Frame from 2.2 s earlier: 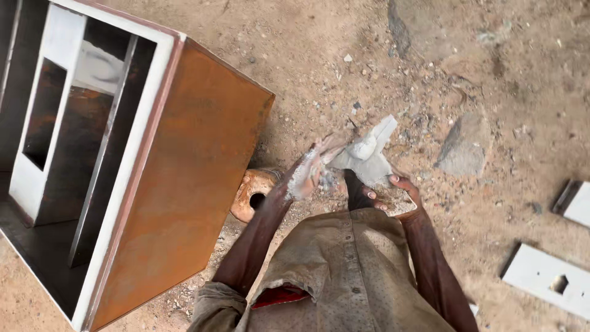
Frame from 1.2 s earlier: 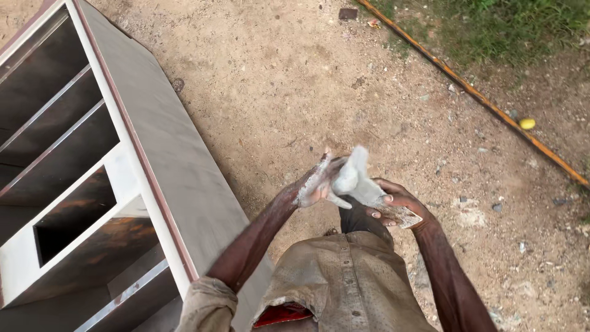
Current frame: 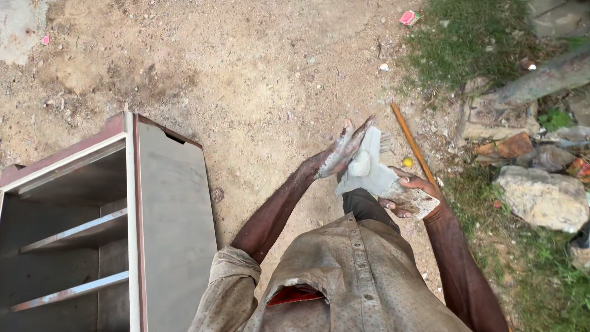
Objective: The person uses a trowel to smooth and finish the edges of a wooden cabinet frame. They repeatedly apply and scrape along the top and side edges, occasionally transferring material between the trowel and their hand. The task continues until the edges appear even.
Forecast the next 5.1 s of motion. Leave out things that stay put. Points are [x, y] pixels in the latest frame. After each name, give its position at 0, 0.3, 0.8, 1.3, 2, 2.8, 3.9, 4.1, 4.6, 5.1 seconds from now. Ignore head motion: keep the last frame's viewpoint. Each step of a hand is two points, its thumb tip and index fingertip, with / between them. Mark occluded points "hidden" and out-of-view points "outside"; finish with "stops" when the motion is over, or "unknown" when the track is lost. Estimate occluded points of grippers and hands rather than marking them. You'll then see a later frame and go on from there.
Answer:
wide putty-covered trowel: [382, 180] [394, 42] outside outside outside outside outside outside outside outside
left hand: [339, 125]/[373, 119] outside outside outside outside outside outside outside outside outside
right hand: [405, 180]/[378, 168] [417, 40]/[386, 41] outside outside outside outside outside outside outside outside

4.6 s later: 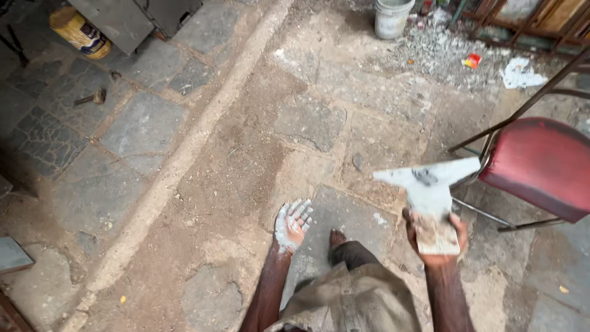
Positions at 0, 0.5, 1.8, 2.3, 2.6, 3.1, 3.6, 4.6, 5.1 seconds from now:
wide putty-covered trowel: [430, 198] [409, 28] outside outside outside outside outside hidden hidden
left hand: [285, 200]/[299, 194] [284, 104]/[295, 105] outside outside outside outside outside/[407, 2] [450, 165]/[434, 175] [492, 284]/[474, 290]
right hand: [453, 207]/[419, 189] [428, 39]/[414, 33] outside outside outside outside outside [330, 142]/[324, 150] [334, 247]/[327, 247]

